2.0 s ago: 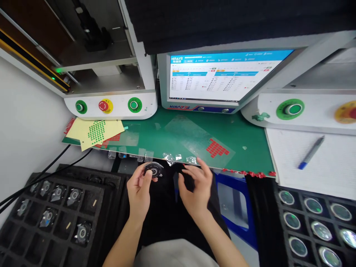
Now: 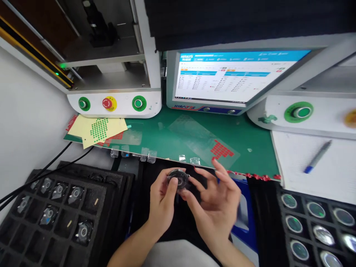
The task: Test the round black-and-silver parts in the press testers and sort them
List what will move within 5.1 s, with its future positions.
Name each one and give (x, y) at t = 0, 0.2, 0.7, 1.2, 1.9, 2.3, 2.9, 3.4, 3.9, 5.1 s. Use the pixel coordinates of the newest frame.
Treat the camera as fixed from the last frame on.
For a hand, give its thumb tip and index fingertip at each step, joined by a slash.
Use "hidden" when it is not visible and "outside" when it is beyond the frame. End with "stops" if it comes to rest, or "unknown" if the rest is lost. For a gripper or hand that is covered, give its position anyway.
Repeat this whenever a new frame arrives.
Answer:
round black-and-silver watch case: (179, 180) (188, 183) (333, 222) outside hidden hidden hidden hidden hidden hidden
small clear plastic film: hidden hidden hidden hidden hidden hidden hidden hidden (133, 218) (184, 217)
left hand: (180, 174)/(184, 172) (187, 181)/(189, 177) (231, 184)/(225, 183) (234, 195)/(228, 192) (194, 211)/(202, 207) (139, 234)/(146, 226) (74, 245)/(83, 231) (74, 237)/(79, 240) (123, 224)/(124, 227) (177, 216)/(181, 224)
right hand: (189, 188)/(218, 175) (194, 186)/(215, 175) (343, 232)/outside outside (205, 193)/(207, 191) unknown

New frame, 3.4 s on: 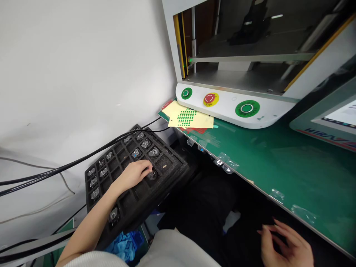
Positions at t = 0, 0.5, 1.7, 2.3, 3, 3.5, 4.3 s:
small clear plastic film: hidden (208, 191) (293, 236) (299, 247) (309, 256) (305, 259) (271, 206)
left hand: (151, 169)/(152, 173) (197, 188)/(199, 190) (277, 228)/(287, 239) (269, 228)/(283, 241) (309, 260)/(294, 258) (312, 264)/(284, 257) (276, 203)/(254, 206)
right hand: (259, 223)/(267, 227) (273, 228)/(309, 233) (308, 254)/(326, 263) (317, 264)/outside outside (342, 265)/outside (298, 221)/(354, 230)

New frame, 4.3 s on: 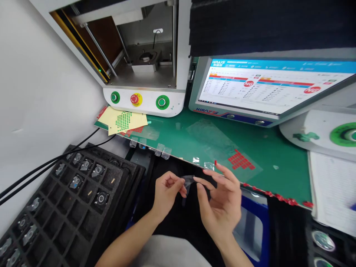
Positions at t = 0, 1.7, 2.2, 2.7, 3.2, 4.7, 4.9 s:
round black-and-silver watch case: (101, 198) hidden (98, 207) (152, 218) (219, 245) (205, 237) (205, 236)
small clear plastic film: (188, 180) (177, 161) stops
left hand: (188, 177)/(181, 186) (97, 205)/(104, 206) (101, 209)/(100, 203) (162, 220)/(159, 210) outside/(228, 247) outside/(219, 218) outside/(221, 217)

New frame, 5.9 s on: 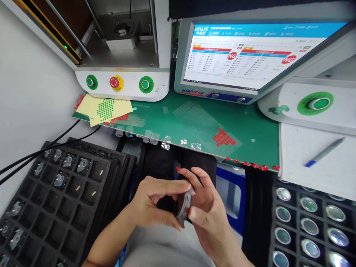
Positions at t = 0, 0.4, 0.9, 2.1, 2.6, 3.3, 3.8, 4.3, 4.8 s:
round black-and-silver watch case: (184, 205) (187, 200) (186, 196) (191, 204) (196, 208) (190, 204) (191, 205) (197, 209) (191, 208)
left hand: (192, 243)/(193, 187) (177, 187)/(200, 195) (191, 197)/(197, 206) (195, 212)/(203, 206) (198, 216)/(207, 207) (187, 199)/(198, 209) (184, 188)/(192, 201) (191, 190)/(198, 209) (188, 194)/(195, 210)
right hand: (189, 216)/(193, 173) (224, 197)/(228, 183) (201, 195)/(206, 184) (198, 196)/(211, 199) (207, 194)/(206, 194) (212, 209)/(215, 194) (188, 214)/(226, 210) (197, 217)/(226, 198) (191, 212)/(224, 197)

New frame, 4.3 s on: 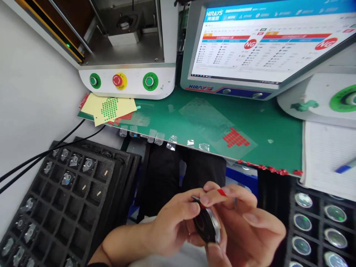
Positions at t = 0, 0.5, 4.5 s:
round black-and-silver watch case: (207, 223) (200, 222) (176, 129)
left hand: (201, 203)/(208, 221) (197, 205)/(204, 223) (85, 250)/(82, 258)
right hand: (208, 232)/(245, 216) (200, 228)/(242, 216) (196, 175)/(204, 176)

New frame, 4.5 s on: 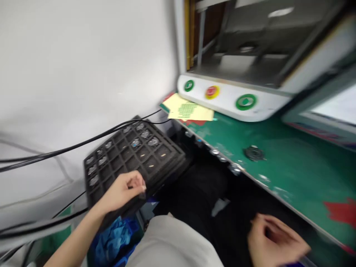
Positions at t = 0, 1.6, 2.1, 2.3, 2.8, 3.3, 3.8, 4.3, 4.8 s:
round black-and-silver watch case: hidden (116, 201) (116, 201) (113, 203) (120, 178) (330, 247) outside (333, 257) (344, 262)
left hand: (147, 187)/(142, 190) (308, 240)/(273, 229) (116, 196)/(113, 198) (116, 208)/(114, 203) (129, 185)/(126, 175) (315, 237)/outside (295, 265)/(302, 244) outside outside
right hand: (261, 209)/(271, 218) (323, 213)/outside unknown

